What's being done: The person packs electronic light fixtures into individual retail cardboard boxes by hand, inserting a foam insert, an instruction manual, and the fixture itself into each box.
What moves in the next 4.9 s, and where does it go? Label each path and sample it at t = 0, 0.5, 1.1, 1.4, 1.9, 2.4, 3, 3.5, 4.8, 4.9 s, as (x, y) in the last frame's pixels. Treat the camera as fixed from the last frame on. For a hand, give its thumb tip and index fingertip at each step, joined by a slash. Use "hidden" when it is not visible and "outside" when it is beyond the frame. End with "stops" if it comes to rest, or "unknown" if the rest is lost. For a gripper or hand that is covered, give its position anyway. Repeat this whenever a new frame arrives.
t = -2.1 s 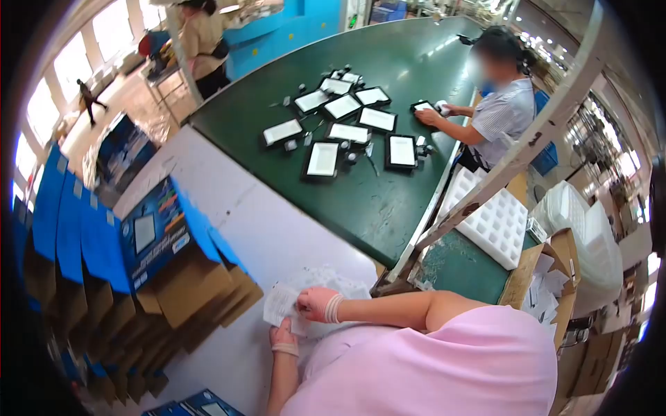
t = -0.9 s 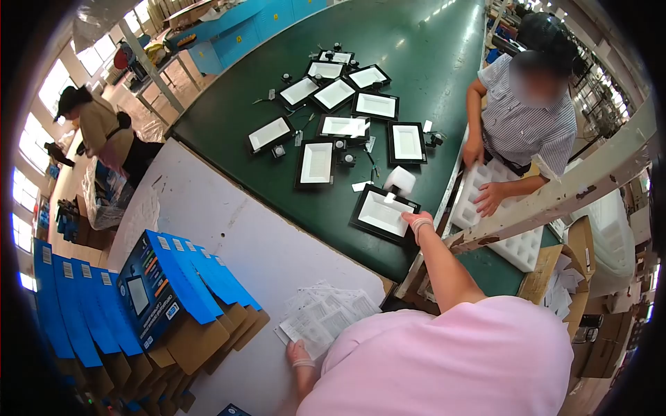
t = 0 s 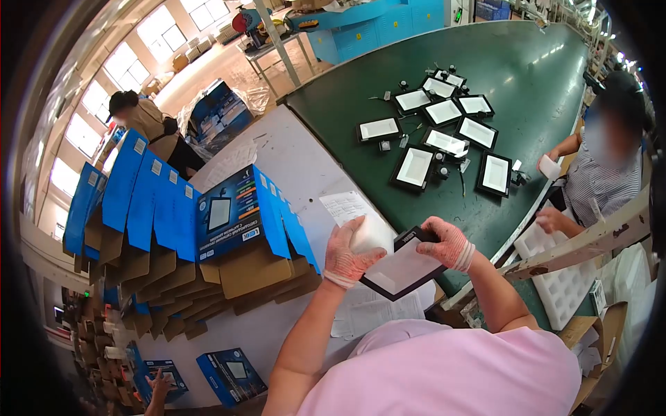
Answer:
black LED floodlight: (404, 266) (396, 262) (430, 239) (446, 235) (466, 220) (379, 273) (368, 282) (373, 294) (377, 277) (380, 275)
blue retail cardboard box: (231, 215) (217, 216) (241, 217) (272, 215) (347, 282) (373, 277) (389, 284) (386, 287) (374, 288) (375, 286)
white instruction leaflet: (346, 210) (258, 178) (236, 140) (253, 127) (308, 247) (314, 234) (333, 252) (339, 261) (350, 246) (348, 247)
left hand: (386, 253)/(361, 217) (258, 228)/(254, 196) (215, 172)/(220, 164) (223, 168)/(224, 163) (319, 266)/(311, 272) (329, 260)/(324, 248) (336, 284)/(335, 266) (354, 299)/(345, 275) (356, 283)/(344, 262) (354, 283)/(344, 263)
right hand: (417, 250)/(422, 236) (403, 258)/(407, 247) (438, 225)/(444, 216) (457, 216)/(454, 218) (479, 213)/(485, 200) (412, 266)/(396, 237) (396, 279)/(397, 259) (403, 292)/(404, 277) (396, 282)/(395, 271) (400, 282)/(400, 270)

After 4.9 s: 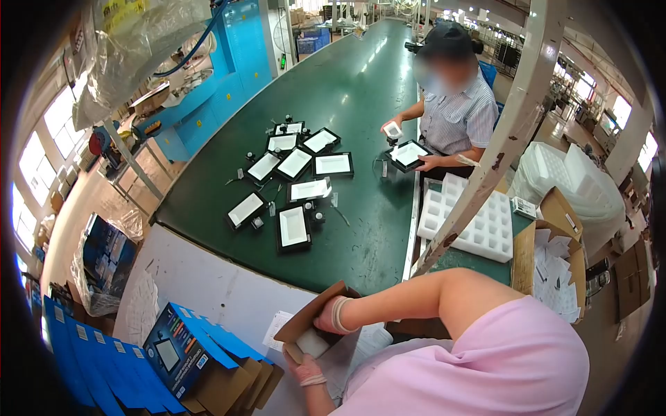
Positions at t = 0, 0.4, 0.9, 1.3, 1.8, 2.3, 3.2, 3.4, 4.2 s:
blue retail cardboard box: (327, 343) (329, 349) (337, 338) (315, 333) (323, 336) (331, 332) (331, 337) (331, 337) (321, 334)
white instruction leaflet: (279, 329) (250, 366) (310, 324) (309, 335) hidden hidden hidden hidden hidden
left hand: (306, 354)/(285, 343) (280, 387)/(267, 379) (349, 351)/(329, 326) (344, 350)/(326, 328) (293, 349)/(281, 341) (290, 355)/(295, 352) (304, 349)/(298, 341) (304, 346)/(301, 341) (325, 356)/(313, 338)
right hand: (341, 329)/(333, 320) (329, 340)/(300, 312) (331, 312)/(324, 306) (335, 313)/(335, 308) (337, 302)/(333, 289) (338, 265)/(324, 255) (344, 320)/(325, 307) (348, 321)/(329, 310) (350, 325)/(327, 317)

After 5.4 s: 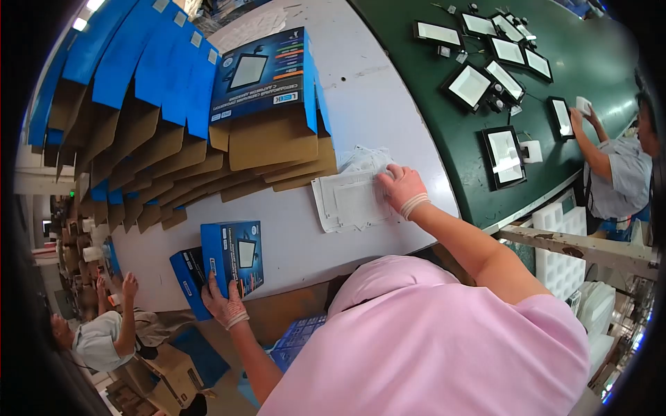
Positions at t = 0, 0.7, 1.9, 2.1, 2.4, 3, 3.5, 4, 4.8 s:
black LED floodlight: (504, 156) (504, 156) (490, 150) (448, 178) (439, 192) (444, 195) (532, 169) (485, 186) (425, 200)
blue retail cardboard box: (260, 78) (260, 78) (260, 78) (260, 78) (260, 78) (277, 77) (384, 161) (388, 187) (390, 205)
white instruction leaflet: (359, 198) (367, 188) (402, 127) (447, 102) (434, 105) (315, 37) hidden hidden (387, 134)
left hand: (231, 283)/(211, 273) (354, 204)/(348, 183) (410, 151)/(408, 135) (448, 115)/(435, 105) (427, 131)/(415, 110) (315, 51)/(311, 55) (367, 121)/(356, 101) (359, 138)/(353, 136) (382, 166)/(389, 150)
right hand: (390, 195)/(384, 179) (392, 207)/(393, 201) (522, 157)/(528, 158) (489, 172)/(497, 160) (467, 182)/(479, 170) (460, 197)/(466, 181) (561, 192)/(577, 171) (527, 220)/(531, 176) (465, 206)/(464, 190)

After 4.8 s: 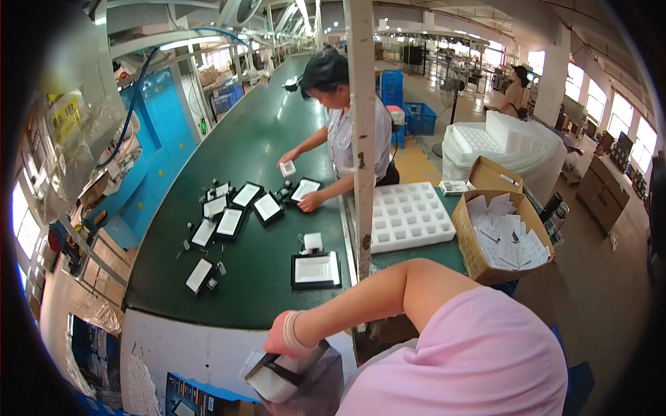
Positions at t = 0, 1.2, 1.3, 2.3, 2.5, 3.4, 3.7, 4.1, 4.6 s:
black LED floodlight: (289, 368) (295, 368) (299, 366) (297, 354) (297, 354) hidden hidden hidden hidden
blue retail cardboard box: (304, 383) (303, 371) (301, 369) (286, 362) (290, 359) (296, 366) (292, 367) (294, 369) outside
white instruction leaflet: (251, 365) (267, 371) (266, 371) (283, 365) hidden hidden hidden hidden hidden
left hand: (268, 381)/(261, 370) (298, 386)/(275, 380) (295, 383)/(272, 379) (321, 369)/(298, 358) (312, 387)/(287, 381) (291, 387)/(284, 382) (305, 389)/(285, 377) (315, 388)/(294, 372) outside
right hand: (294, 348)/(285, 344) (313, 347)/(299, 345) (315, 348)/(306, 346) (296, 340)/(286, 335) (307, 311)/(295, 306) (318, 353)/(293, 347) (315, 350)/(291, 350) (321, 352)/(292, 354) (322, 388)/(304, 386)

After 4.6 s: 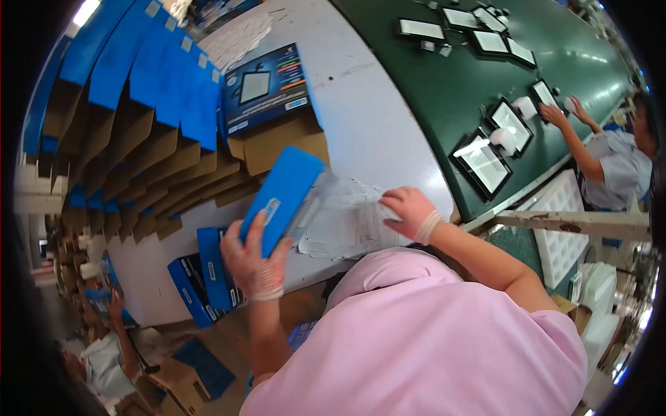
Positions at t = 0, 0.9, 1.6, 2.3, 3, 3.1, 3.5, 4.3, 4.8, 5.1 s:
black LED floodlight: (483, 164) (483, 164) (473, 148) (433, 186) (472, 180) (501, 171) (525, 167) (402, 172) (392, 198) (385, 199)
blue retail cardboard box: (286, 201) (247, 261) stops
blue retail cardboard box: (265, 88) (265, 88) (265, 88) (265, 88) (338, 96) (372, 97) (396, 170) (383, 193) stops
white instruction leaflet: (359, 220) (362, 233) (362, 193) (401, 112) (297, 25) (345, 7) (346, 123) (333, 141) (353, 156) (341, 150)
left hand: (288, 243)/(262, 216) (366, 219)/(356, 210) (355, 193)/(360, 183) (407, 135)/(396, 120) (332, 42)/(326, 43) (341, 29)/(331, 30) (355, 138)/(347, 143) (325, 164)/(334, 148) (345, 192)/(337, 169) (342, 197)/(339, 168)
right hand: (389, 222)/(384, 201) (393, 219)/(394, 215) (483, 157)/(488, 163) (442, 181)/(453, 165) (481, 182)/(485, 162) (520, 181)/(525, 158) (539, 186)/(550, 148) (427, 179)/(428, 151) (426, 213)/(419, 191) (410, 218)/(407, 199)

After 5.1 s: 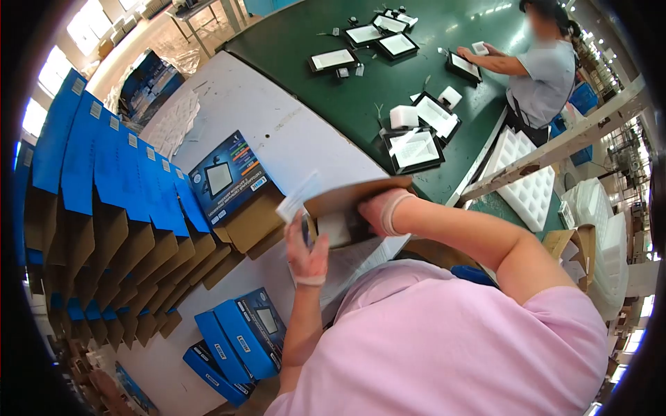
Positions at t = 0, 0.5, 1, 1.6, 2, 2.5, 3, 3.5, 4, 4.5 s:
black LED floodlight: (354, 224) (380, 215) (380, 215) hidden hidden hidden hidden hidden hidden hidden
blue retail cardboard box: (352, 224) (375, 228) (364, 215) (362, 219) (364, 219) (358, 216) (336, 221) (251, 325) (240, 329) (232, 332)
white instruction leaflet: (299, 197) (364, 182) (348, 217) hidden hidden hidden hidden hidden hidden hidden
white instruction leaflet: hidden hidden hidden hidden hidden hidden hidden (325, 274) (324, 248) (330, 229)
left hand: (316, 237)/(303, 213) (366, 226)/(354, 205) (370, 244)/(367, 222) (327, 236)/(322, 228) (331, 236)/(327, 226) (342, 250)/(343, 228) (336, 259)/(321, 227) (292, 328)/(272, 323) (261, 303)/(248, 305) (333, 241)/(322, 228)
right hand: (383, 231)/(374, 216) (386, 194)/(379, 184) (398, 194)/(394, 182) (385, 197)/(380, 181) (394, 225)/(378, 198) (391, 220)/(371, 205) (383, 210)/(368, 187) (339, 277)/(333, 272) (343, 254)/(341, 248) (353, 236)/(353, 221)

